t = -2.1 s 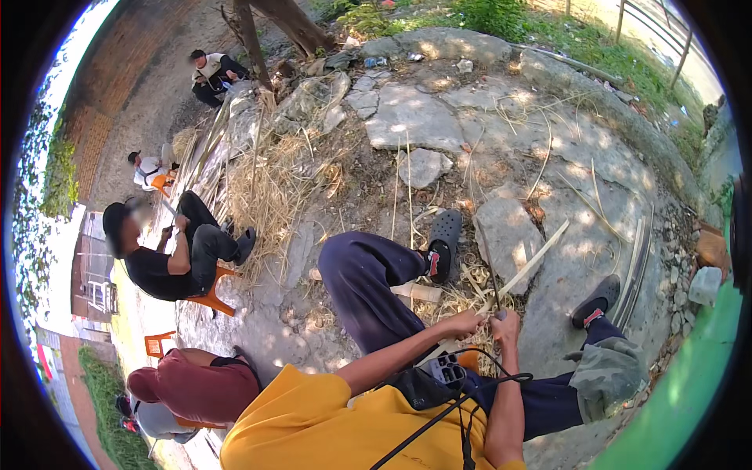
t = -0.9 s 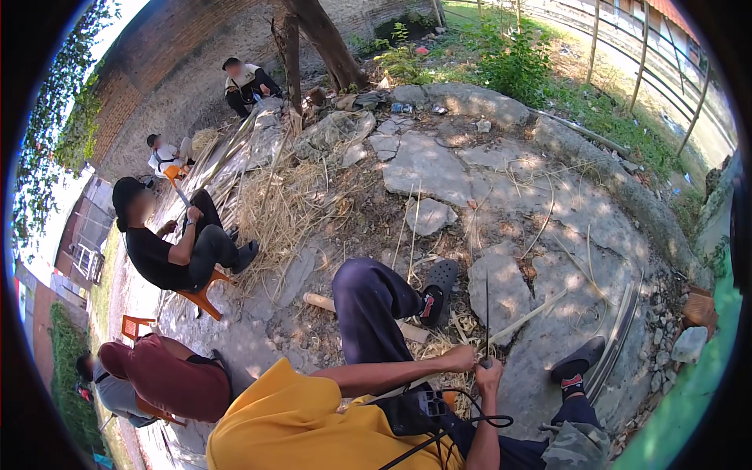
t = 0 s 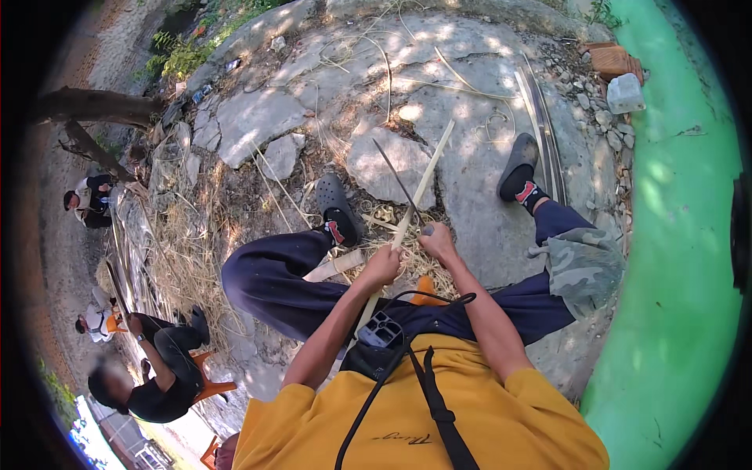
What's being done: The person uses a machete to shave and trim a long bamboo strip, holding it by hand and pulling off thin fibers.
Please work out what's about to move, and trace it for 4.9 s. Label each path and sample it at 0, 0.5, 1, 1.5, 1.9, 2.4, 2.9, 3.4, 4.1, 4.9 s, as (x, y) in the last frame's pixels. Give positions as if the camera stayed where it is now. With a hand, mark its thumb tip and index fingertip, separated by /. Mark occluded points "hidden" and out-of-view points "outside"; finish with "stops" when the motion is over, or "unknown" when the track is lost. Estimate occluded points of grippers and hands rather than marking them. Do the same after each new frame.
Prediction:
machete: (403, 189) (385, 202) (378, 204) (374, 218) (382, 214) (376, 219) (383, 209) stops
long pale bamboo strip: (398, 239) (393, 245) (393, 245) (393, 252) stops
right hand: (421, 237)/(425, 238) (412, 244)/(418, 241) (409, 250)/(413, 246) (410, 252)/(414, 248) (411, 252)/(417, 250) (407, 257)/(413, 254) stops

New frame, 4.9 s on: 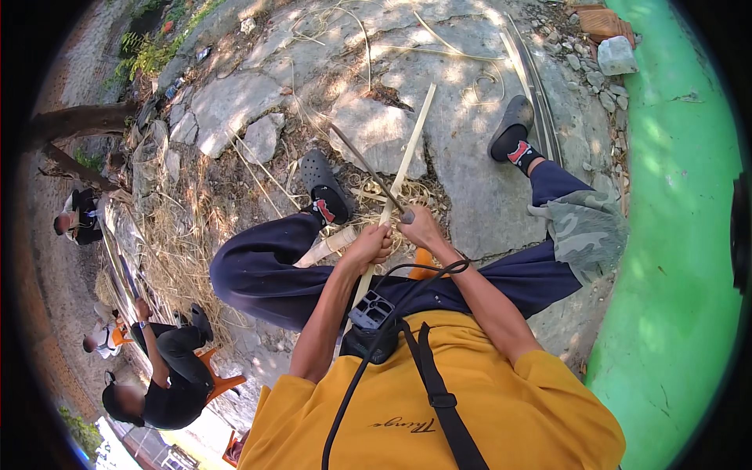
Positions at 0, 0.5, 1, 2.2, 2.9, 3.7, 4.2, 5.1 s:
machete: (374, 175) (367, 184) (381, 171) (385, 152) (434, 148) (391, 159) (381, 187) (381, 191)
long pale bamboo strip: (384, 221) (386, 213) (390, 213) (377, 227) (374, 224) (383, 214) (391, 216) (401, 219)
left hand: (388, 217)/(385, 230) (389, 215)/(387, 228) (393, 218)/(393, 231) (379, 235)/(377, 248) (370, 220)/(355, 210) (385, 204)/(394, 210) (395, 216)/(401, 223) (404, 219)/(406, 232)
right hand: (401, 220)/(406, 217) (404, 223)/(407, 219) (410, 209)/(414, 206) (410, 196)/(415, 193) (421, 186)/(425, 189) (407, 197)/(412, 202) (415, 225)/(422, 221) (418, 224)/(425, 222)

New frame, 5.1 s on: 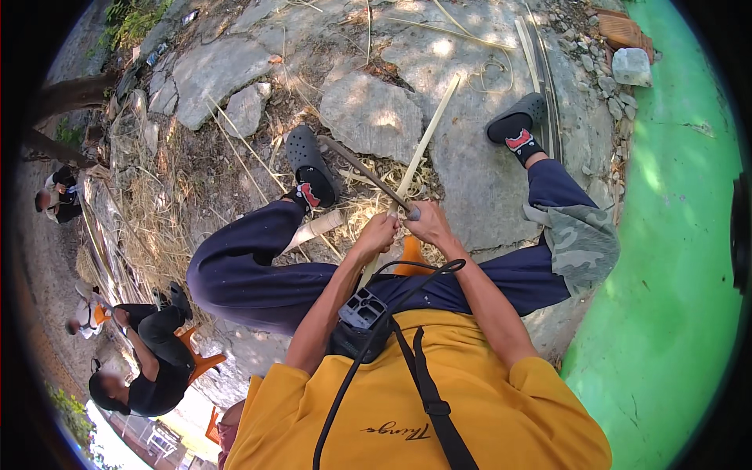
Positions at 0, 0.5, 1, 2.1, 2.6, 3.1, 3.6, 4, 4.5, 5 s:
machete: (372, 179) (371, 181) (385, 175) (376, 180) (391, 162) (392, 158) (370, 170) (369, 173) (367, 183) (373, 173)
left hand: (395, 211)/(396, 225) (393, 207)/(395, 222) (405, 214)/(407, 221) (399, 215)/(400, 226) (399, 215)/(396, 225) (401, 214)/(400, 222) (394, 207)/(387, 211) (392, 207)/(389, 215) stops
right hand: (410, 217)/(416, 214) (411, 216)/(414, 213) (417, 215)/(422, 210) (413, 217)/(417, 212) (420, 204)/(424, 201) (417, 206)/(422, 205) (410, 210)/(412, 206) (409, 212)/(411, 208) (412, 221)/(414, 215) (412, 213)/(413, 211)

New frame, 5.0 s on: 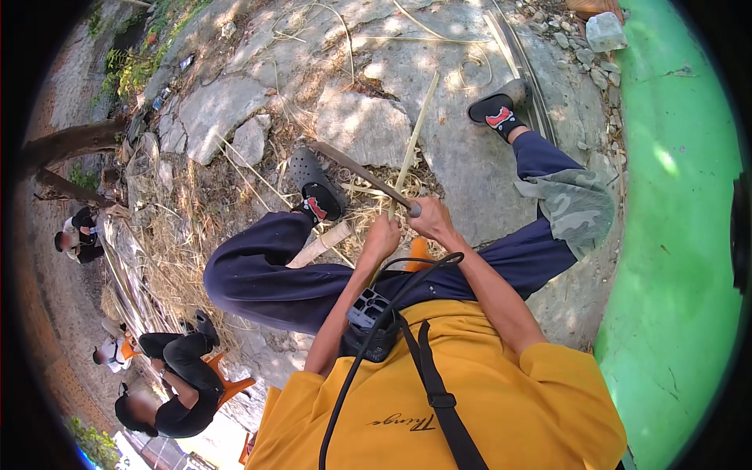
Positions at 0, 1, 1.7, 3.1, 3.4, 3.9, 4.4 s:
machete: (370, 179) (361, 173) (370, 172) (378, 151) (387, 145) (386, 142) (392, 136)
long pale bamboo strip: (391, 211) (380, 206) (385, 207) (381, 218) (387, 217) (376, 223) (369, 232)
left hand: (394, 212)/(391, 219) (384, 209)/(380, 213) (388, 213)/(385, 213) (383, 224)/(378, 227) (388, 223)/(383, 225) (380, 231)/(375, 231) (372, 240)/(366, 236)
right hand: (412, 210)/(414, 209) (404, 203)/(405, 201) (409, 204)/(409, 202) (409, 186)/(411, 184) (418, 181)/(420, 180) (418, 176)/(421, 174) (423, 170)/(424, 165)

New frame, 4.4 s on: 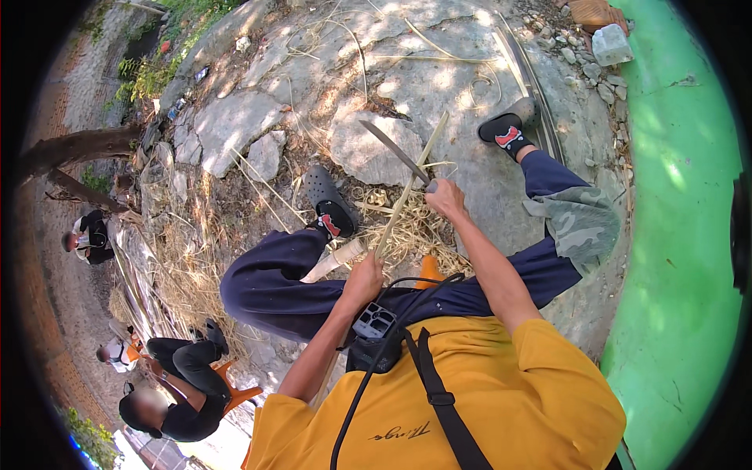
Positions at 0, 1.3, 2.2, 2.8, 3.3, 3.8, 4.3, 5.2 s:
machete: (402, 156) (354, 153) (361, 158) (344, 150) (348, 159) (334, 165) (379, 153) (331, 152)
long pale bamboo strip: (378, 250) (215, 143) (234, 143) (245, 172) (246, 182) (224, 185) (229, 164) (242, 171)
left hand: (381, 258)/(376, 255) (251, 141)/(263, 125) (266, 133)/(258, 103) (212, 145)/(257, 176) (210, 169)/(254, 198) (186, 162)/(226, 190) (219, 136)/(240, 157) (224, 190)/(265, 163)
right hand: (431, 190)/(432, 185) (362, 198)/(368, 199) (379, 201)/(384, 204) (365, 204)/(369, 204) (365, 205)/(371, 207) (354, 210)/(355, 206) (384, 192)/(390, 195) (343, 224)/(354, 218)

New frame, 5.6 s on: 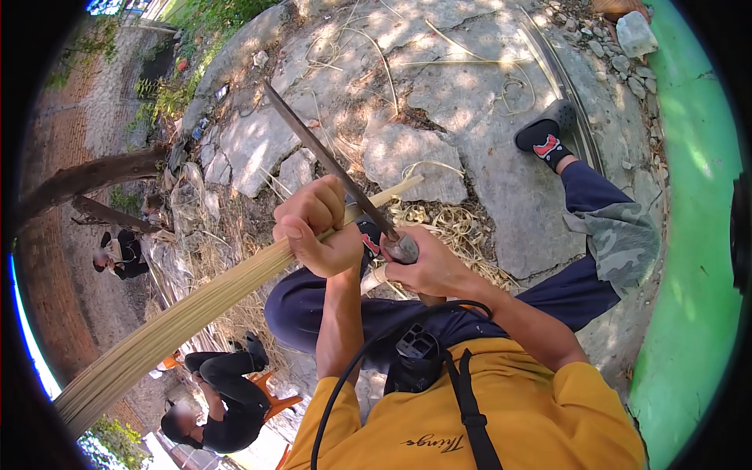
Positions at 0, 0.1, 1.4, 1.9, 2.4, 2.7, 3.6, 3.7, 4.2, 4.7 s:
machete: (349, 184) (352, 179) (359, 180) (357, 181) (380, 180) (352, 169) (380, 174) (370, 177) (373, 180) (379, 190)
long pale bamboo strip: (288, 251) (290, 245) (284, 239) (288, 250) (293, 245) (285, 246) (285, 241) (277, 237) (274, 227) (277, 221)
left hand: (277, 220)/(324, 228) (282, 211)/(326, 226) (282, 211)/(309, 226) (300, 222)/(321, 235) (326, 206)/(338, 223) (305, 211)/(325, 227) (307, 204)/(322, 223) (292, 203)/(314, 220) (284, 191)/(307, 213) (278, 187)/(300, 210)
right hand: (386, 266)/(396, 259) (386, 260)/(397, 256) (379, 250)/(388, 250) (379, 252)/(388, 254) (394, 240)/(402, 239) (384, 247)/(391, 245) (397, 241)/(403, 240) stops

